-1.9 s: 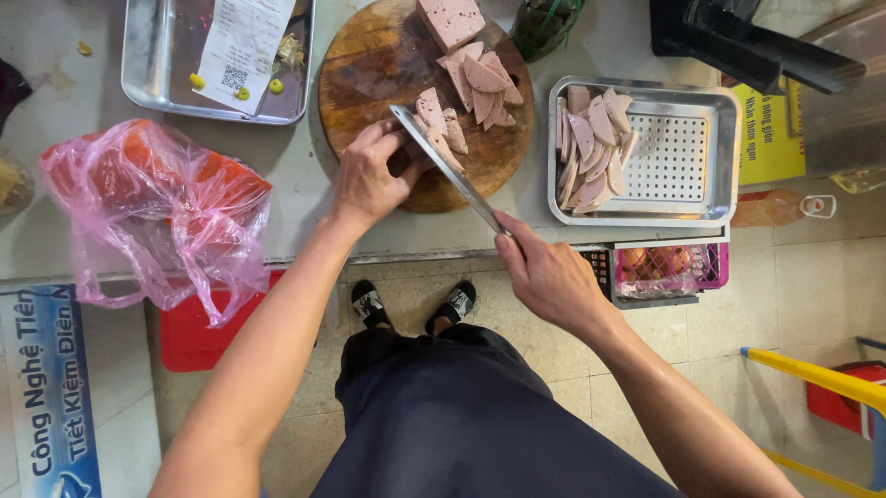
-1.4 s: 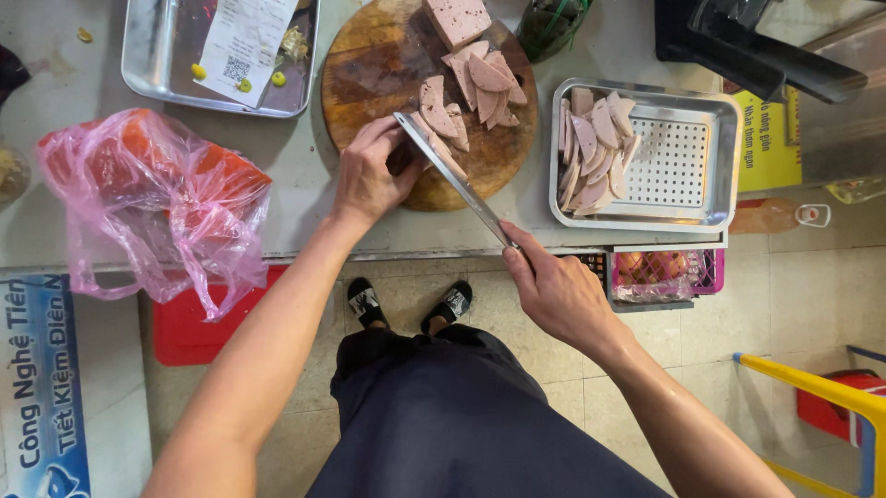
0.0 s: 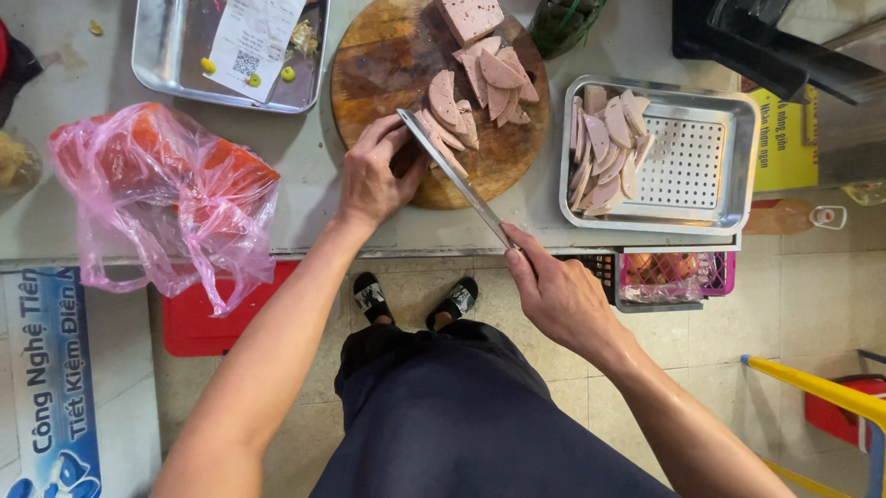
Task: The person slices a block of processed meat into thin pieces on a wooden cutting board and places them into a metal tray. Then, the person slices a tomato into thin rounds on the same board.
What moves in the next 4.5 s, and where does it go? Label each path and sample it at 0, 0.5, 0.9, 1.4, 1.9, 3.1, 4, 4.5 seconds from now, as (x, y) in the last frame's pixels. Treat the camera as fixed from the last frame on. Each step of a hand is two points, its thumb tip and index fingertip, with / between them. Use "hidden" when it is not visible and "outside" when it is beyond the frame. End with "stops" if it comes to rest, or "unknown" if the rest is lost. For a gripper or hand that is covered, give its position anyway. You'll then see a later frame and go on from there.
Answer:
steel cleaver with wooden handle: (460, 181) (449, 168) (444, 164) (457, 190) (442, 137) (428, 145) (452, 178) (438, 154)
right hand: (516, 263)/(514, 231) (502, 237)/(498, 207) (491, 223)/(487, 197) (515, 265)/(510, 234) (492, 202)/(486, 183) (475, 203)/(466, 182) (501, 240)/(493, 218) (486, 218)/(479, 204)

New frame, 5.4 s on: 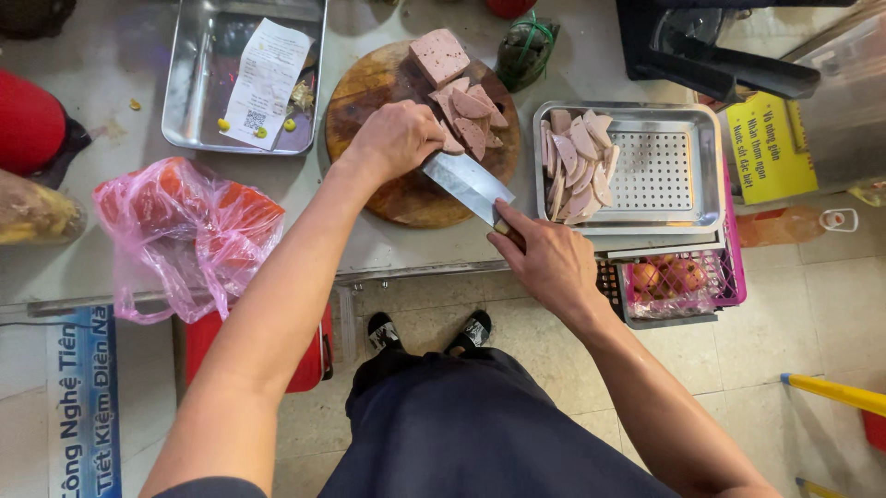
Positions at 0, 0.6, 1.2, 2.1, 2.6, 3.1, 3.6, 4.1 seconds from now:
steel cleaver with wooden handle: (475, 188) (511, 145) (503, 176) (619, 225) (682, 224) (658, 189) (551, 162) (468, 178)
bunch of half-moon meat slices: (467, 118) (451, 133) (443, 142) (634, 152) (646, 170) (630, 161) stops
pink block of processed meat: (439, 57) (439, 57) (439, 57) (439, 57) (439, 57) (439, 57) (448, 78) (447, 163)
left hand: (440, 143)/(443, 139) (438, 124)/(408, 94) (468, 147)/(417, 96) (649, 159)/(638, 115) (629, 196)/(634, 128) (497, 102)/(474, 57) (455, 108)/(437, 46) (463, 188)/(451, 151)
right hand: (493, 237)/(500, 202) (539, 201)/(544, 179) (541, 228)/(531, 252) (647, 257)/(624, 293) (693, 281)/(672, 268) (669, 264)/(663, 236) (568, 245)/(569, 216) (504, 245)/(513, 209)

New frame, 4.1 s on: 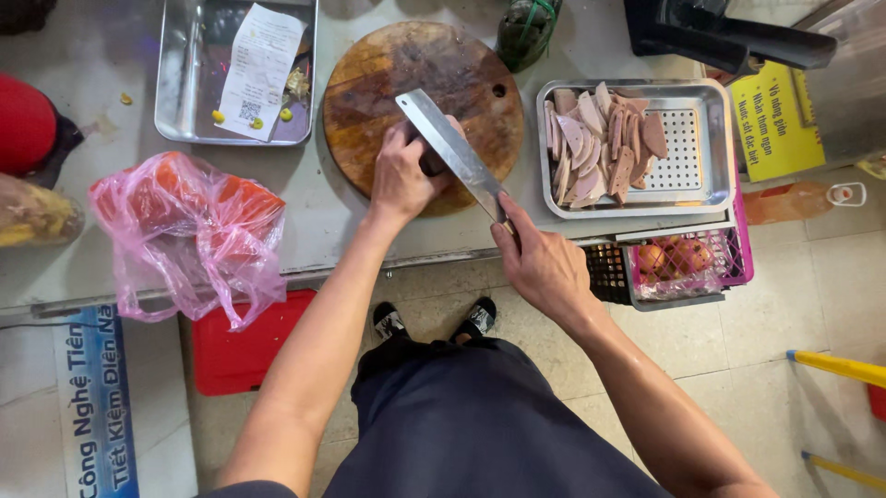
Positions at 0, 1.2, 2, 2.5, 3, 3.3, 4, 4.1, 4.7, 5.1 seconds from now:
steel cleaver with wooden handle: (457, 160) (467, 177) (466, 178) (459, 172) (440, 141) (464, 178) (461, 175) (457, 172) (458, 175) (431, 144)
pink block of processed meat: (435, 147) (438, 148) (430, 150) (424, 150) (422, 148) (423, 156) stops
left hand: (453, 172)/(440, 134) (449, 171)/(437, 138) (447, 173)/(436, 136) (442, 169)/(432, 137) (441, 171)/(429, 145) (442, 168)/(432, 139) (439, 169)/(428, 133) (439, 170)/(428, 134) (441, 174)/(431, 134) (441, 176)/(426, 149)
right hand: (495, 228)/(504, 192) (514, 246)/(517, 216) (520, 246)/(521, 219) (506, 234)/(506, 205) (485, 199)/(488, 174) (521, 247)/(519, 220) (516, 242)/(513, 212) (508, 231)/(506, 202) (513, 237)/(509, 207) (480, 192)/(475, 167)

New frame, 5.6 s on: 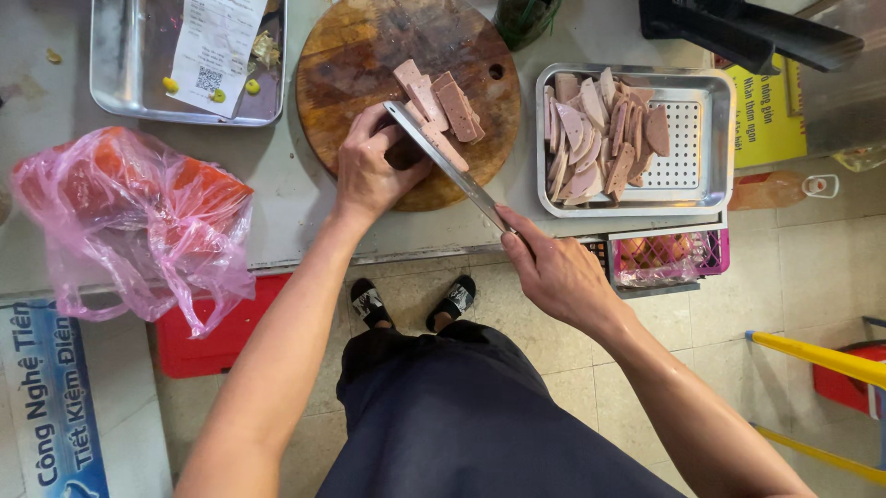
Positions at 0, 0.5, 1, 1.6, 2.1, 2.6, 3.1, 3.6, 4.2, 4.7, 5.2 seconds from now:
steel cleaver with wooden handle: (451, 170) (432, 128) (452, 169) (449, 169) (417, 122) (450, 172) (428, 146) (441, 151) (438, 154) (459, 132) (485, 161)
pink block of processed meat: (407, 148) (409, 145) (408, 147) (409, 150) (406, 152) (405, 156) (403, 153) (403, 153) (402, 155) (405, 137) (430, 94)
bunch of rectangular meat slices: (443, 107) (443, 107) (443, 107) (443, 107) (443, 107) (443, 107) (443, 107) (443, 107) (443, 107) (457, 109) (474, 110)
left hand: (429, 160)/(416, 124) (430, 160)/(413, 129) (428, 161)/(416, 125) (428, 163)/(416, 128) (427, 166)/(410, 135) (427, 163)/(410, 129) (426, 163)/(410, 135) (425, 161)/(410, 128) (426, 161)/(408, 133) (425, 146)/(406, 118) (441, 116)/(454, 108)
right hand: (509, 239)/(504, 205) (486, 194)/(482, 164) (506, 232)/(498, 200) (507, 235)/(498, 204) (475, 180)/(462, 159) (505, 229)/(492, 201) (485, 206)/(477, 182) (499, 214)/(487, 190) (496, 216)/(484, 194) (508, 192)/(494, 200) (502, 214)/(513, 174)

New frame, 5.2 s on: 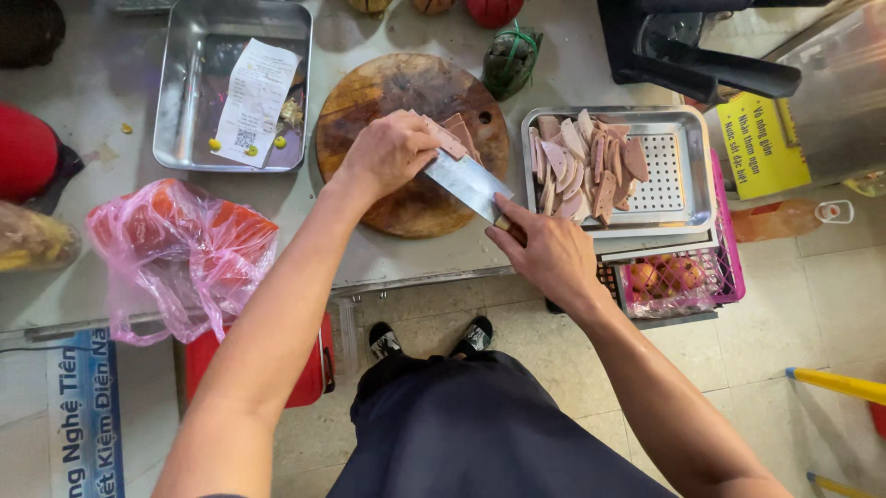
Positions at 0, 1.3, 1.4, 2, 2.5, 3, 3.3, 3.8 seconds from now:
steel cleaver with wooden handle: (472, 187) (464, 195) (465, 192) (663, 221) (666, 187) (625, 148) (509, 135) (432, 96)
bunch of rectangular meat slices: (448, 137) (442, 130) (446, 127) (641, 164) (657, 164) stops
pink plastic bag: (184, 255) (184, 255) (184, 255) (184, 255) (184, 255) (184, 255) (184, 255) (229, 248)
left hand: (433, 153)/(444, 145) (456, 140)/(441, 103) (462, 140)/(451, 101) (640, 164)/(646, 132) (636, 190)/(634, 139) (544, 104)/(527, 76) (429, 120)/(421, 97) (284, 250)/(245, 216)
right hand: (490, 232)/(499, 198) (493, 229)/(485, 251) (494, 232)/(486, 253) (681, 280)/(656, 283) (669, 264)/(675, 236) (640, 242)/(647, 206) (533, 212)/(536, 178) (464, 165)/(461, 132)

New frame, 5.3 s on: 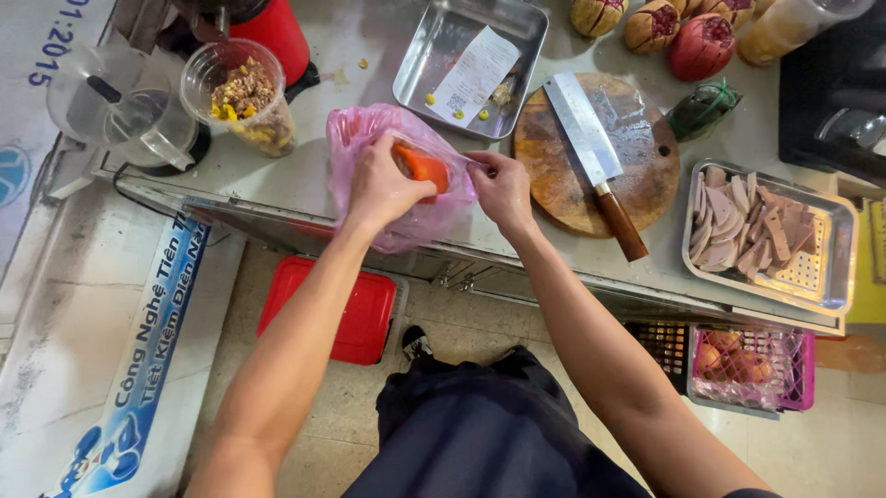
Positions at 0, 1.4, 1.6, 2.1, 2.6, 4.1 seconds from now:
steel cleaver with wooden handle: (587, 138) (617, 145) (614, 146) (648, 158) (639, 163) (626, 153)
orange-skinned half-round meat piece: (422, 169) (627, 164) (621, 170) (611, 164) stops
left hand: (435, 186)/(406, 142) (578, 185)/(568, 173) (585, 177)/(566, 172) (593, 155)/(581, 143) stops
right hand: (471, 167)/(468, 156) (609, 218)/(615, 189) (613, 213)/(620, 184) (649, 236)/(642, 226) (637, 234)/(632, 226) (623, 213)/(615, 216)

